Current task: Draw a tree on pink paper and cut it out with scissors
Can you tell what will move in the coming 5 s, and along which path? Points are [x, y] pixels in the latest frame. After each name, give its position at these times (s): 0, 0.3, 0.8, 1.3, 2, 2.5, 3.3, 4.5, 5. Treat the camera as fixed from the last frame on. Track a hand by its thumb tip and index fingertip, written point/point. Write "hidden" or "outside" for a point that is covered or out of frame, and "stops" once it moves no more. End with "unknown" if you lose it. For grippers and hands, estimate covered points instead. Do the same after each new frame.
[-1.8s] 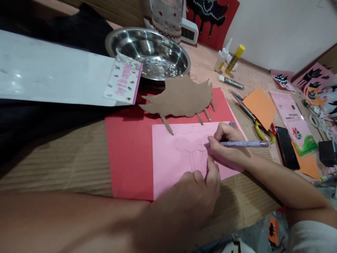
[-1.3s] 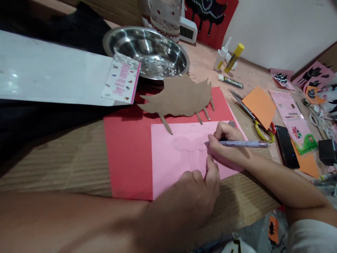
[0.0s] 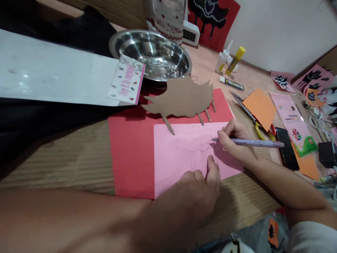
purple mechanical pencil: [247, 142] [239, 133] [251, 140] [242, 157] [230, 170] [225, 168] [228, 169] [246, 136] [247, 142]
small gray eraser: [231, 128] [230, 129] [229, 131] [218, 136] hidden hidden hidden [226, 116] [228, 115]
left hand: [208, 190]/[214, 170] [207, 186]/[212, 169] [208, 183]/[213, 165] stops
right hand: [216, 132]/[225, 140] [221, 122]/[221, 119] [223, 133]/[229, 130] [218, 140]/[215, 136] [214, 150]/[208, 151] [213, 151]/[207, 151] [213, 151]/[206, 152] [230, 118]/[227, 117] [215, 133]/[220, 138]

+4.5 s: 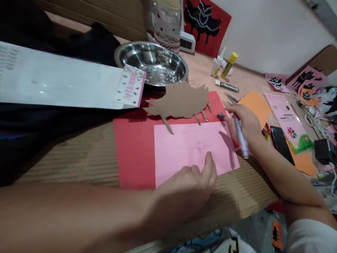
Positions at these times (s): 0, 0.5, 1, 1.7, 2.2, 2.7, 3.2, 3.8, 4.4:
purple mechanical pencil: [240, 134] [240, 139] [233, 139] stops
right hand: [224, 117]/[222, 117] [210, 131]/[215, 136] [197, 138]/[211, 141] [199, 136]/[212, 140] [198, 137]/[211, 141] [201, 135]/[214, 140] [202, 134]/[214, 139] stops

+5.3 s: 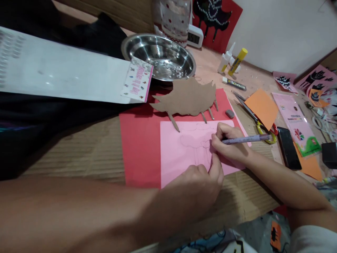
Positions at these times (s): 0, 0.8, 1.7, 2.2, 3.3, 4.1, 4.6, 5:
purple mechanical pencil: [242, 140] [258, 126] [257, 124] [238, 130] [250, 166] [251, 80] [225, 54] [218, 135]
pink paper with pencil sketch: [199, 150] [199, 150] [204, 149] [204, 151] [197, 174] [194, 185] [192, 171] [192, 171]
brown cardboard cutout template: [187, 98] [187, 98] [187, 98] [187, 98] [187, 98] [210, 91] [172, 52] [172, 52]
left hand: [209, 179]/[216, 163] [204, 195]/[211, 179] [176, 172]/[194, 163] [177, 151]/[170, 138] [173, 137]/[184, 121] [179, 136]/[174, 142] [179, 123]/[191, 111] [179, 124]/[182, 123]
right hand: [211, 137]/[222, 142] [238, 109]/[236, 110] [234, 108]/[226, 113] [224, 122]/[225, 118] [230, 150]/[233, 152] [231, 75]/[246, 72] [207, 39]/[222, 53] [221, 108]/[189, 125]

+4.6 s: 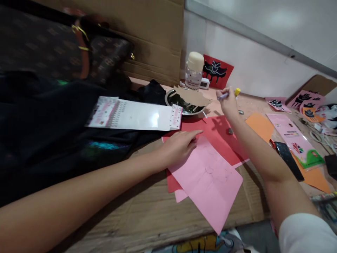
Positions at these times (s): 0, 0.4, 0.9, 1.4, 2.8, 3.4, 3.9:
purple mechanical pencil: [224, 96] [223, 147] [226, 154] [235, 144] [227, 145] stops
left hand: [195, 141]/[202, 132] [196, 142]/[197, 141] [195, 141]/[193, 144] [194, 141]/[193, 145] [197, 144]/[197, 147] stops
right hand: [212, 89]/[222, 95] [224, 130]/[204, 142] [228, 132]/[213, 137] [224, 135]/[219, 144] [207, 143]/[217, 145] stops

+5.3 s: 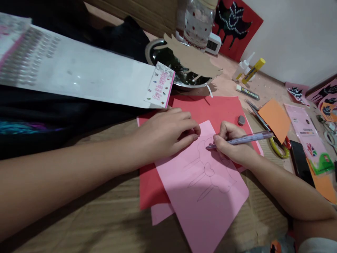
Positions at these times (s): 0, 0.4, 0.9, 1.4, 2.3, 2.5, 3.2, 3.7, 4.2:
purple mechanical pencil: [240, 141] [240, 141] [240, 141] [240, 141] [251, 120] [250, 123] [238, 157] [231, 165] [230, 161]
small gray eraser: [241, 120] [241, 120] [241, 120] [241, 120] [240, 120] [240, 120] [220, 150] hidden hidden
pink paper with pencil sketch: [202, 182] [202, 182] [202, 182] [202, 182] [200, 180] [201, 179] [206, 175] [206, 172] [206, 172]
left hand: [197, 134]/[195, 137] [197, 134]/[195, 137] [196, 134]/[194, 137] [195, 134]/[194, 137] outside/[223, 220] [205, 241]/[217, 217] [205, 196]/[215, 173] [208, 204]/[216, 179] [211, 202]/[216, 178]
right hand: [208, 137]/[224, 140] [210, 138]/[224, 141] [210, 141]/[224, 143] [210, 137]/[225, 141] [239, 118]/[240, 110] [238, 116]/[237, 119] [221, 150]/[219, 149] [219, 155]/[216, 156] [222, 153]/[215, 156]

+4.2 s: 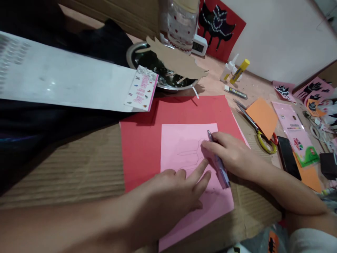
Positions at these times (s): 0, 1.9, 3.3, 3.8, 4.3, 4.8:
purple mechanical pencil: [219, 160] hidden hidden [260, 152] [237, 143] [236, 143]
left hand: [201, 201]/[207, 177] [196, 194]/[204, 170] [198, 198]/[203, 172] [197, 194]/[204, 171] [196, 208]/[202, 169] [192, 200]/[202, 169]

